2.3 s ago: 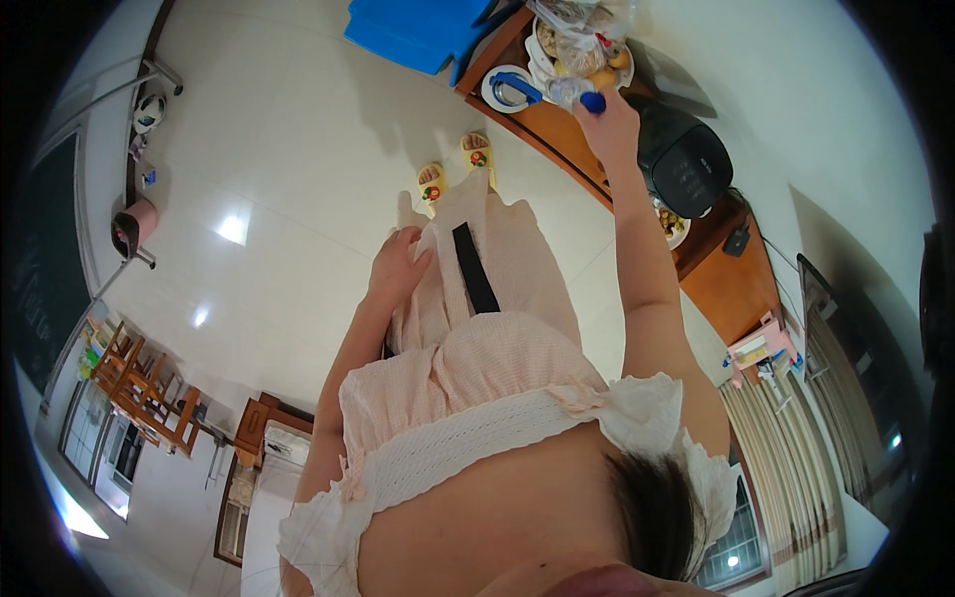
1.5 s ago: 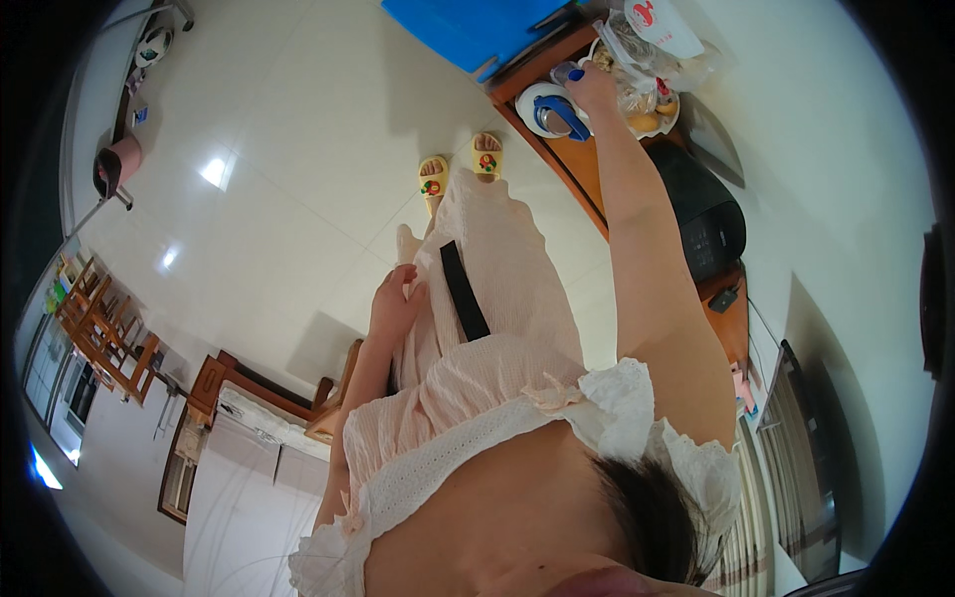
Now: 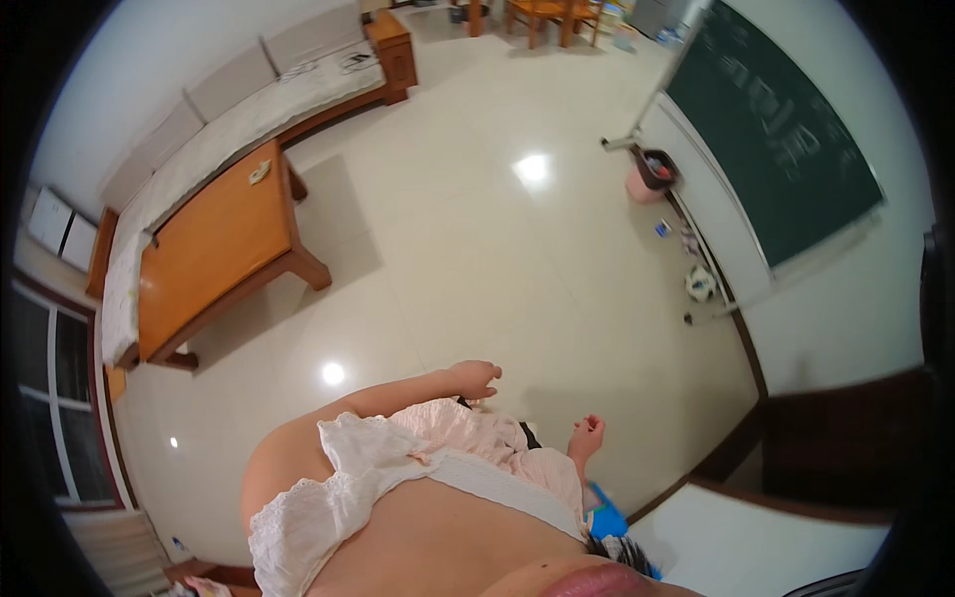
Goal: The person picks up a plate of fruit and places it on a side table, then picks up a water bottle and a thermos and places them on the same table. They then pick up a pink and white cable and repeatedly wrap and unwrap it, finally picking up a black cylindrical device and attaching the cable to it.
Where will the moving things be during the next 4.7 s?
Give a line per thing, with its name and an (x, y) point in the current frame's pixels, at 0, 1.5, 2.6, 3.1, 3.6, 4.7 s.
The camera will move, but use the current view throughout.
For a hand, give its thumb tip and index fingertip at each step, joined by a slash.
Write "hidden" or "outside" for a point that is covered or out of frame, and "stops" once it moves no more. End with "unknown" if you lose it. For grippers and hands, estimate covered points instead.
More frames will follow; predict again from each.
left hand: (495, 395)/(499, 381) (448, 110)/(442, 118) (327, 82)/(328, 86) (290, 99)/(291, 104) (255, 119)/(254, 125) (236, 143)/(234, 151)
right hand: (586, 421)/(590, 417) (542, 151)/(544, 154) (373, 71)/(376, 73) (328, 82)/(330, 83) (251, 123)/(254, 124) (256, 178)/(256, 181)

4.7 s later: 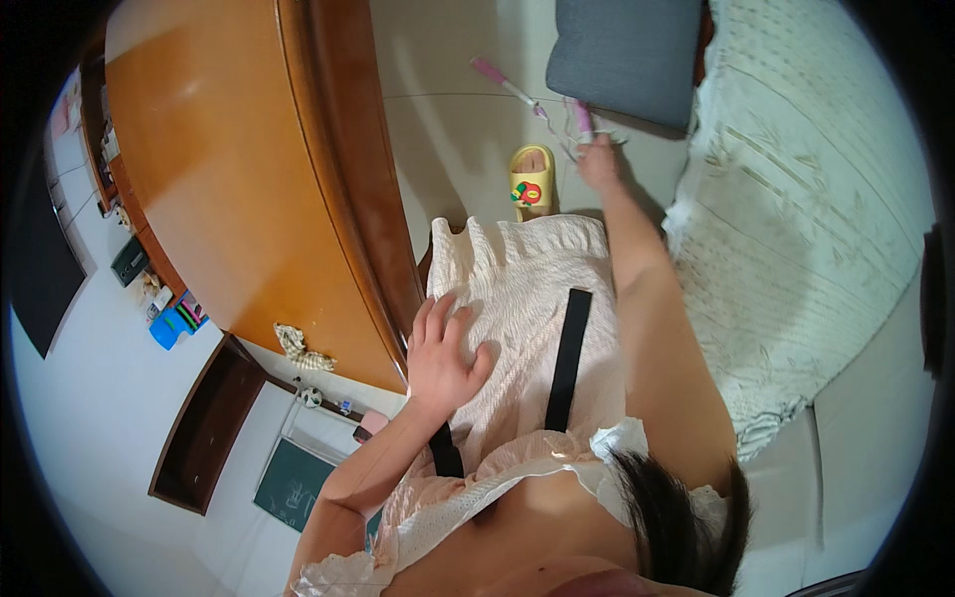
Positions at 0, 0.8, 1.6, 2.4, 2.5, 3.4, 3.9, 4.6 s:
pink and white beaded jump rope: (567, 127) (485, 575) outside outside outside outside outside outside
left hand: (484, 345)/(470, 312) (537, 507)/(547, 493) outside outside outside outside outside outside
right hand: (582, 159)/(579, 151) outside outside outside outside outside outside outside

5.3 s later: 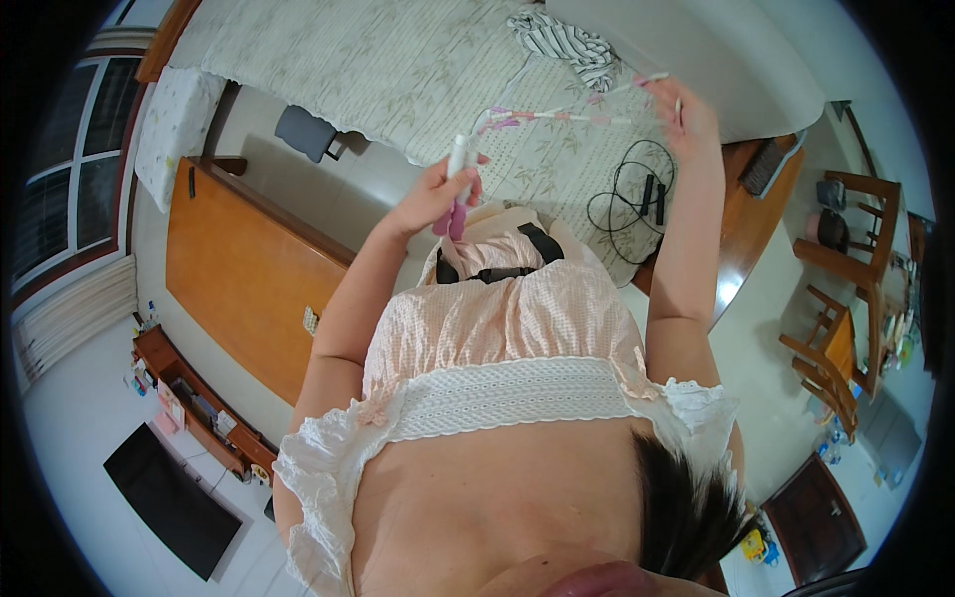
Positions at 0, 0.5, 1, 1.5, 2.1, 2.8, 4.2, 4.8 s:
pink and white beaded jump rope: (530, 116) (518, 137) (512, 143) (512, 128) (561, 98) (584, 69) (592, 95) (592, 96)
left hand: (473, 170)/(485, 166) (478, 152)/(475, 116) (498, 164)/(508, 126) (477, 155)/(481, 127) (542, 139)/(544, 115) (515, 82)/(538, 81) (524, 46)/(524, 45) (550, 66)/(543, 57)
right hand: (670, 80)/(652, 78) (587, 188)/(588, 192) (513, 154)/(509, 118) (550, 113)/(528, 117) (577, 64)/(571, 76) (627, 25)/(618, 32) (614, 82)/(586, 90) (596, 79)/(574, 91)

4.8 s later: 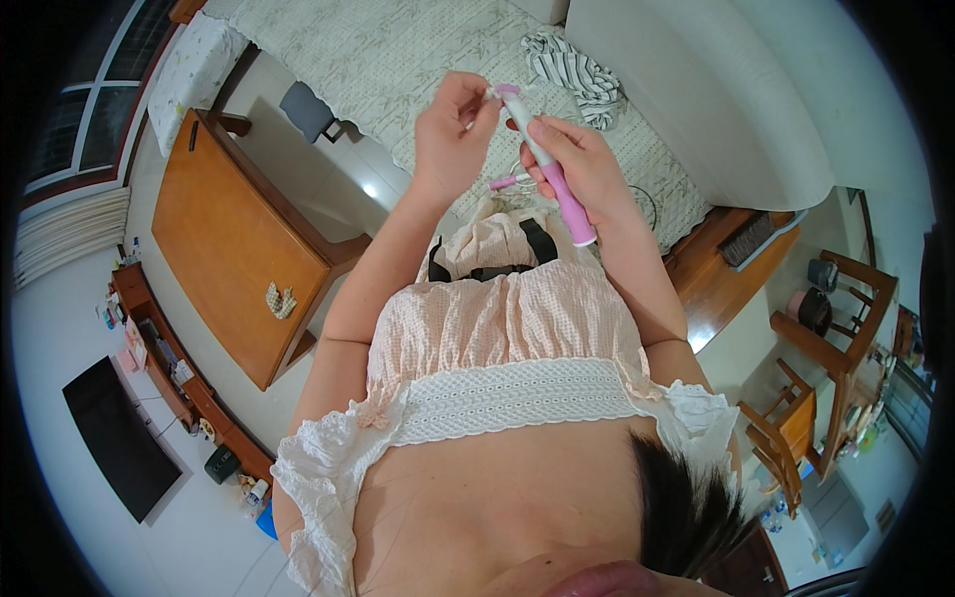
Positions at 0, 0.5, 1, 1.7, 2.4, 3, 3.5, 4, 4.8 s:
pink and white beaded jump rope: (531, 142) (535, 143) (533, 129) (528, 128) (520, 125) (495, 115) (501, 115) (506, 119) (498, 106)
left hand: (494, 104)/(490, 93) (509, 130)/(510, 113) (533, 156)/(523, 127) (510, 151)/(510, 142) (508, 135)/(508, 109) (490, 131)/(493, 94) (490, 138)/(488, 98) (492, 126)/(498, 99) (488, 118)/(492, 90)
right hand: (534, 125)/(512, 134) (533, 122)/(517, 121) (543, 128)/(552, 121) (562, 79)/(561, 107) (555, 72)/(561, 102) (510, 112)/(525, 85) (525, 104)/(529, 106) (540, 106)/(547, 108) (507, 117)/(503, 122)

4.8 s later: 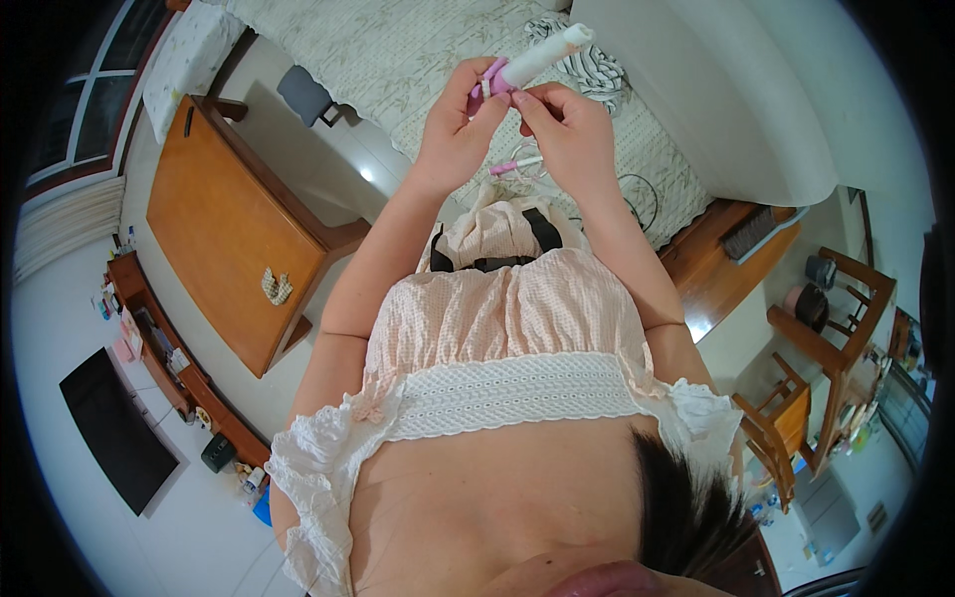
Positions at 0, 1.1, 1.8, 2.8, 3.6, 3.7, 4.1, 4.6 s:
pink and white beaded jump rope: (510, 87) (534, 124) (492, 122) (464, 109) (486, 102) (480, 102) (472, 92) (480, 96)
left hand: (499, 98)/(504, 70) (516, 131)/(514, 104) (462, 124)/(463, 102) (443, 110)/(439, 88) (459, 107)/(458, 87) (456, 109)/(454, 87) (448, 104)/(449, 79) (446, 109)/(458, 85)
right hand: (520, 98)/(515, 103) (539, 119)/(548, 103) (485, 130)/(499, 113) (488, 72)/(486, 73) (503, 50)/(519, 53) (502, 52)/(516, 51) (526, 69)/(514, 56) (538, 58)/(534, 34)

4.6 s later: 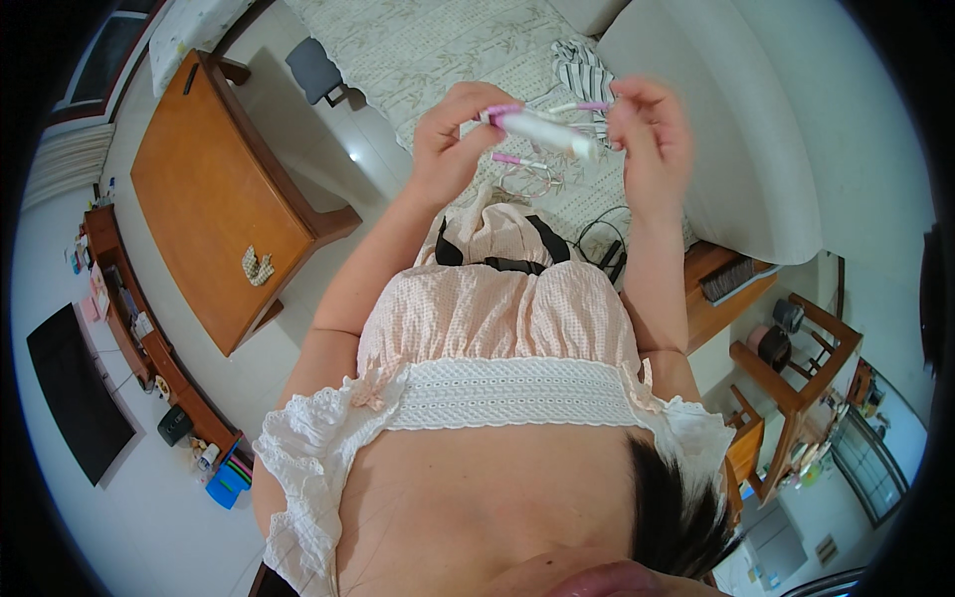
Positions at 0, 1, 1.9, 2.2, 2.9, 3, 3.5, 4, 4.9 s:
pink and white beaded jump rope: (537, 133) (538, 122) (547, 120) (545, 125) (554, 119) (557, 119) (558, 128) (544, 106) (526, 130)
left hand: (496, 134)/(514, 113) (486, 101)/(488, 96) (494, 115)/(498, 103) (498, 113)/(505, 107) (491, 107)/(503, 105) (492, 108)/(503, 106) (492, 115)/(507, 104) (522, 145)/(533, 109) (407, 146)/(410, 138)
right hand: (606, 114)/(607, 89) (552, 137)/(564, 111) (571, 105)/(572, 95) (554, 122)/(561, 106) (621, 105)/(599, 92) (631, 102)/(603, 91) (636, 96)/(599, 92) (553, 111)/(558, 76) (621, 114)/(610, 109)

